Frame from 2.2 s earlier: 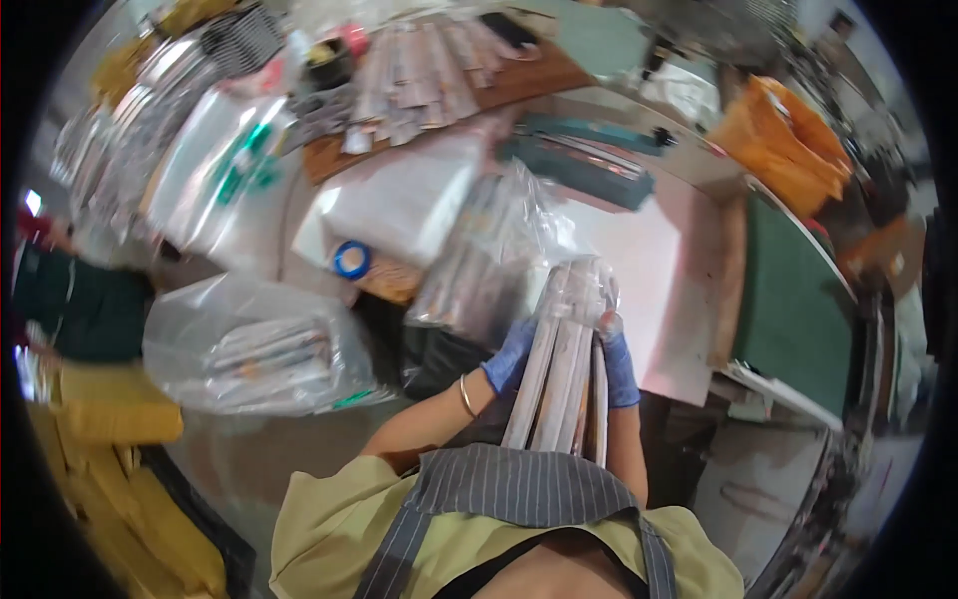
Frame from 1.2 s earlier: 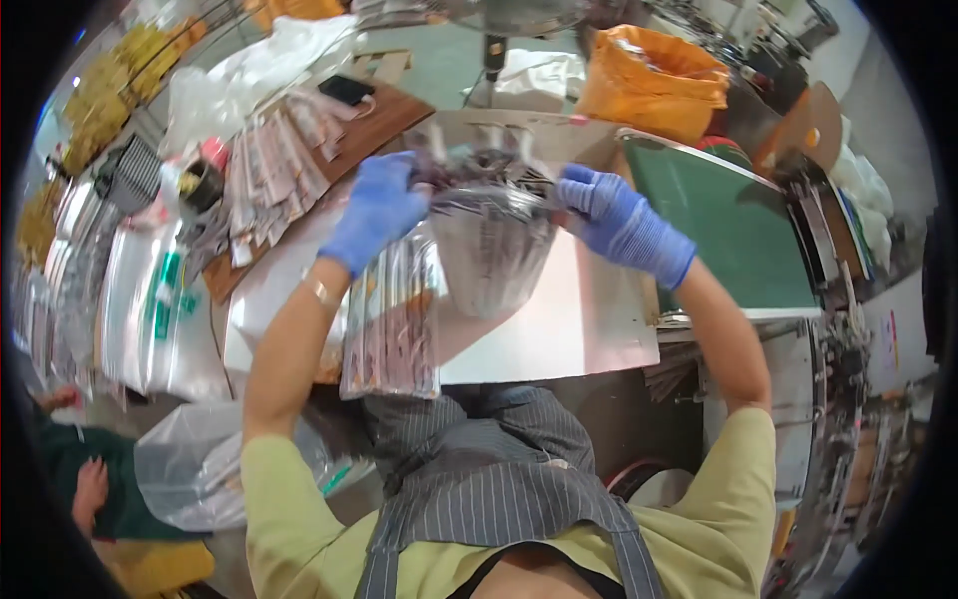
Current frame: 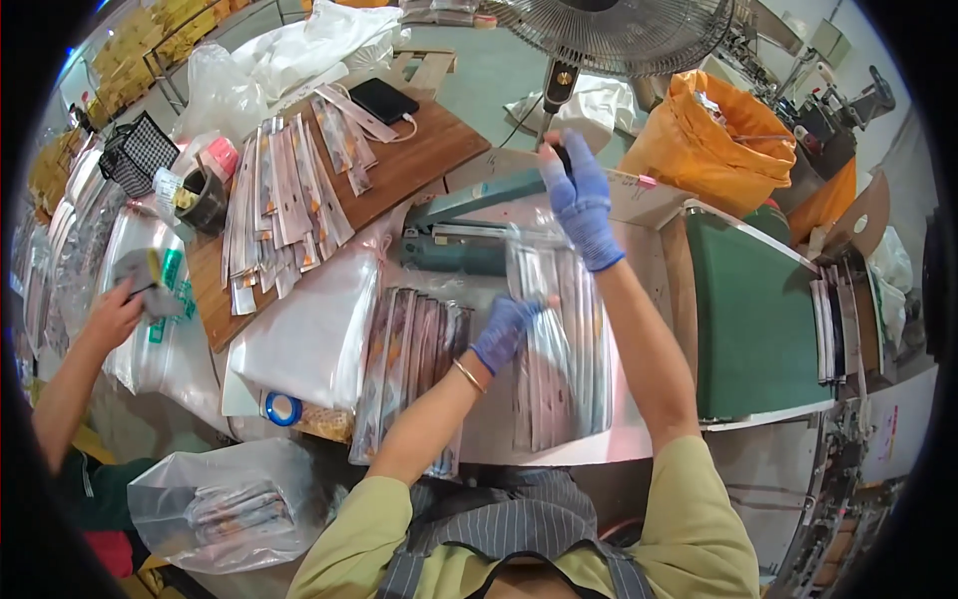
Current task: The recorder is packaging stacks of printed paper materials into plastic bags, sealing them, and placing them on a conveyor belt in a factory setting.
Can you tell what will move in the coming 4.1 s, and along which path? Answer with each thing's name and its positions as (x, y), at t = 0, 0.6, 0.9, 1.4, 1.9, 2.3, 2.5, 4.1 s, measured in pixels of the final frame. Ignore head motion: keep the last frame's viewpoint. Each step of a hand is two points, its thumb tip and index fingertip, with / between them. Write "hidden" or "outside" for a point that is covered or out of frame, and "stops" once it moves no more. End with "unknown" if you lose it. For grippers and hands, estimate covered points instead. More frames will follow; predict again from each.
clear bag of long paper sleeves: (561, 344) (509, 340) (442, 349) (290, 435) (207, 531) (223, 504) hidden hidden
sealed clear pack of paper sleeves: (409, 367) (409, 367) (409, 367) (340, 443) (232, 550) (242, 524) hidden hidden
teal heat sealer: (472, 232) (487, 240) (502, 241) stops
large clear plastic sack: (228, 506) (228, 506) (228, 506) (228, 506) (234, 522) (227, 513) (223, 486) (312, 529)
left hand: (553, 301)/(545, 295) (502, 319)/(466, 293) (448, 310)/(430, 282) (264, 475)/(238, 434) (198, 531)/(182, 503) (198, 534)/(165, 499) (275, 510)/(249, 464) (224, 519)/(196, 494)
right hand: (561, 157)/(561, 146) (580, 216)/(580, 209) (538, 285)/(553, 268) (388, 494)/(389, 442) (257, 525)/(202, 481) (227, 460)/(215, 432) (301, 460)/(302, 440) (588, 330)/(583, 319)

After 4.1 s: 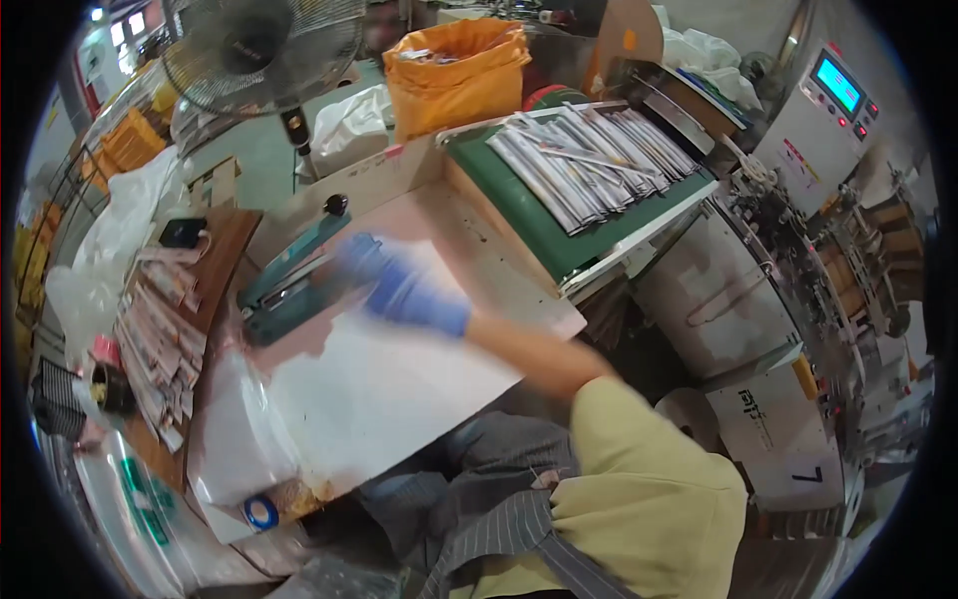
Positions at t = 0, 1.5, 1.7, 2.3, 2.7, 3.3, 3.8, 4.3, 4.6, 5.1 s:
bundle of long printed paper sleeves: (587, 162) (534, 164) (516, 155) (480, 215) (458, 270) (419, 296) (416, 419) (409, 479) (383, 488) (415, 480)
clear plastic bag: hidden hidden hidden hidden hidden hidden (221, 427) (234, 439) (257, 410) (286, 435)
left hand: outside (464, 280)/(407, 253) (472, 291)/(413, 261) (441, 234)/(409, 244) (452, 256)/(438, 254) (407, 334)/(354, 263) (393, 363)/(402, 333) (251, 437)/(247, 441) (338, 398)/(331, 402) (323, 452)/(298, 432)
right hand: (370, 279)/(363, 273) (650, 138)/(666, 141) (677, 155)/(691, 150) (484, 218)/(504, 187) (453, 247)/(459, 247) (453, 354)/(445, 225) (383, 354)/(358, 324) (371, 392)/(367, 403) (351, 406)/(350, 414) (372, 389)/(371, 402)

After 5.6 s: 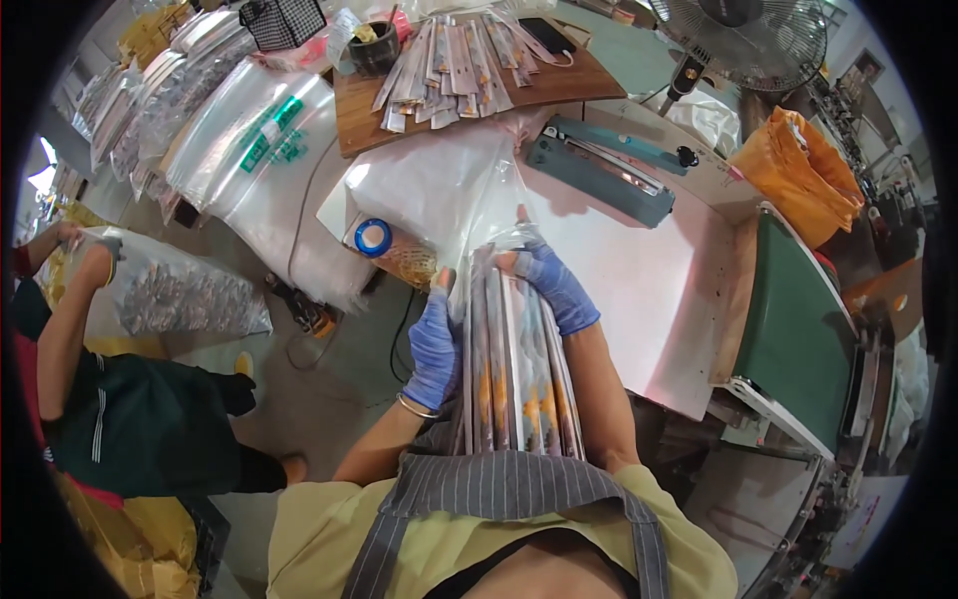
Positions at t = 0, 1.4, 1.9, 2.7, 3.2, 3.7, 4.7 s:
bundle of long printed paper sleeves: (512, 359) (576, 268) (628, 222) (627, 296) (563, 246) (588, 248) (539, 271)
clear plastic bag: (497, 240) (592, 268) (643, 221) (640, 276) (579, 243) (587, 235) (538, 265)
clear plastic bag: hidden hidden hidden hidden hidden (447, 194) (475, 183)
left hand: (451, 315)/(445, 272) (537, 282)/(548, 251) (612, 120)/(618, 128) (630, 261)/(627, 245) (571, 200)/(577, 201) (518, 283)/(518, 274) (451, 158)/(441, 151)
right hand: (503, 260)/(516, 216) (631, 324)/(640, 306) (732, 217)/(731, 211) (689, 151)/(692, 149) (671, 166)/(670, 167) (685, 184)/(678, 179) (538, 205)/(540, 215)

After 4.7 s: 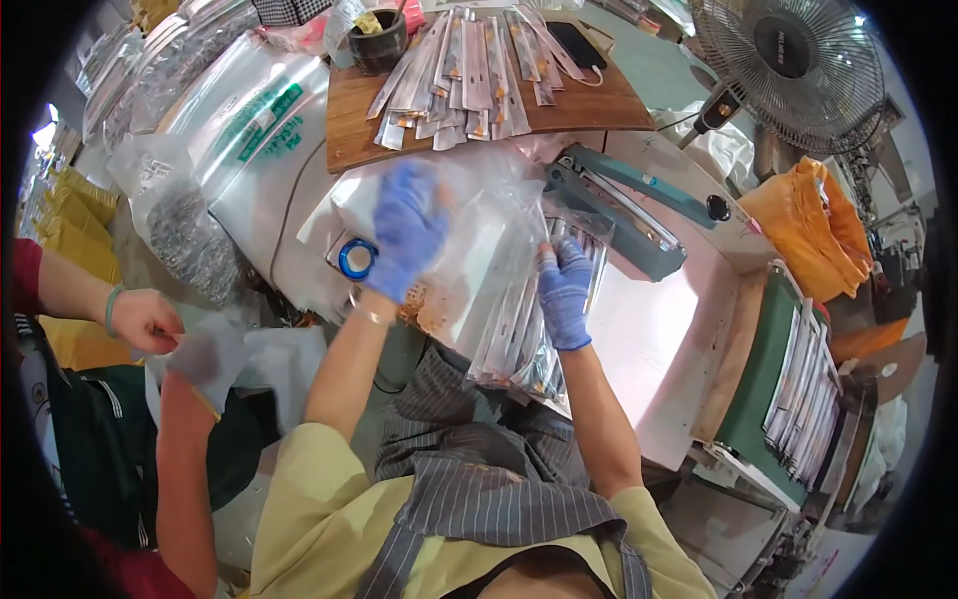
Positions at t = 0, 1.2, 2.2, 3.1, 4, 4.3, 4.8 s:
bundle of long printed paper sleeves: (536, 311) (536, 304) (539, 273) stops
clear plastic bag: (536, 311) (536, 304) (539, 273) stops
bundle of long printed paper sleeves: (801, 392) (801, 392) (801, 392) (738, 365) (669, 328) (740, 318) (718, 328)
large clear plastic sack: (247, 367) (247, 367) (272, 385) hidden (310, 362) stops
left hand: (451, 188)/(441, 177) (547, 388)/(565, 349) (275, 194)/(258, 165) (666, 327)/(676, 298) (687, 316)/(673, 293) (683, 370)/(720, 261) (672, 376)/(708, 263)
right hand: (545, 248)/(545, 259) (639, 395)/(638, 392) (729, 515)/(747, 494) (811, 434)/(811, 440) (695, 316)/(676, 312) (692, 370)/(713, 326) (694, 385)/(758, 307)

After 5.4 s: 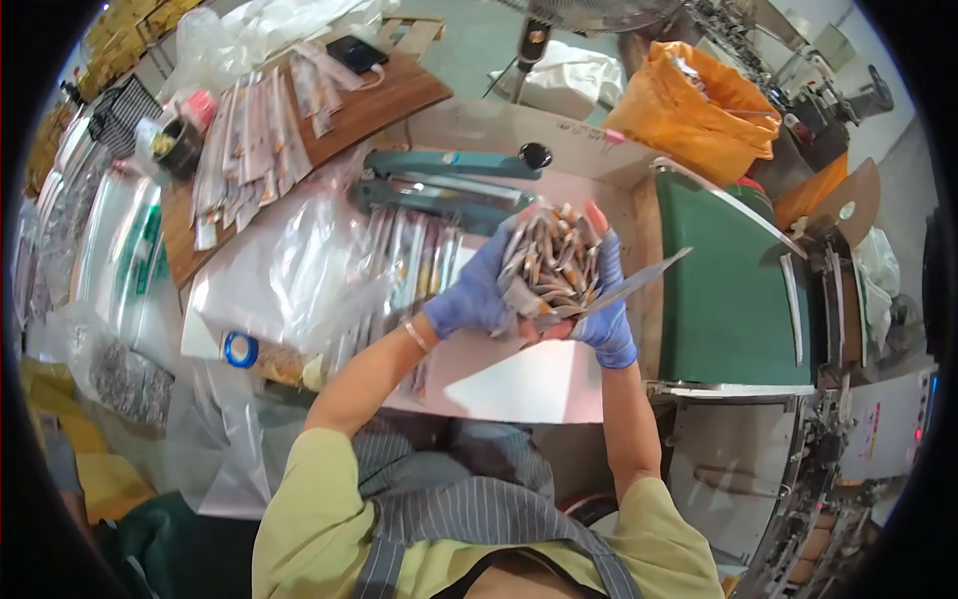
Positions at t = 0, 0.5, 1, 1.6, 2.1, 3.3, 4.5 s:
bundle of long printed paper sleeves: (404, 285) (404, 285) (404, 285) (404, 285) (404, 285) (404, 285) (323, 367)
clear plastic bag: (404, 285) (404, 285) (404, 285) (404, 285) (404, 285) (404, 285) (323, 367)
bundle of long printed paper sleeves: (551, 267) (455, 453) (429, 465) (480, 423) (505, 414) (448, 280) (303, 339)
clear plastic bag: (307, 273) (307, 273) (328, 339) (516, 333) (506, 400) (452, 276) (315, 328)
left hand: (539, 342)/(538, 208) (407, 363)/(406, 354) (360, 426)/(372, 400) (470, 364)/(494, 376) (445, 396)/(456, 365) (446, 222)/(455, 228) (332, 459)/(360, 441)
right hand: (546, 339)/(594, 208) (445, 359)/(428, 352) (368, 359)/(357, 339) (516, 358)/(523, 332) (558, 427)/(548, 413) (521, 139)/(519, 140) (374, 425)/(371, 328)

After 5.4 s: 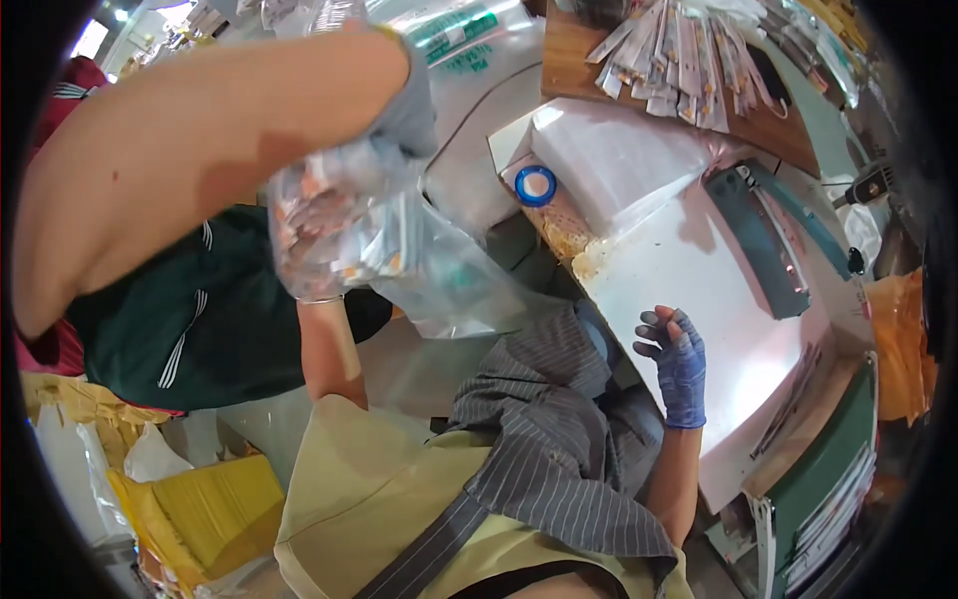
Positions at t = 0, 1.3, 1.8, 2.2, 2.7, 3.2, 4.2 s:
large clear plastic sack: (449, 277) (465, 279) (785, 408) stops
bundle of long printed paper sleeves: (823, 524) (823, 524) (823, 524) (800, 468) (805, 461) (802, 384) (773, 367)
left hand: (288, 151)/(313, 137) (421, 237)/(415, 234) (709, 327)/(733, 303) (767, 349)/(776, 303) (780, 392)/(790, 364) (821, 350)/(799, 320) (733, 386)/(794, 309)
right hand: (675, 322)/(659, 310) (525, 305)/(524, 307) (632, 409)/(644, 359) (802, 573)/(795, 582) (818, 553)/(815, 562) (839, 393)/(844, 406) (743, 404)/(826, 372)

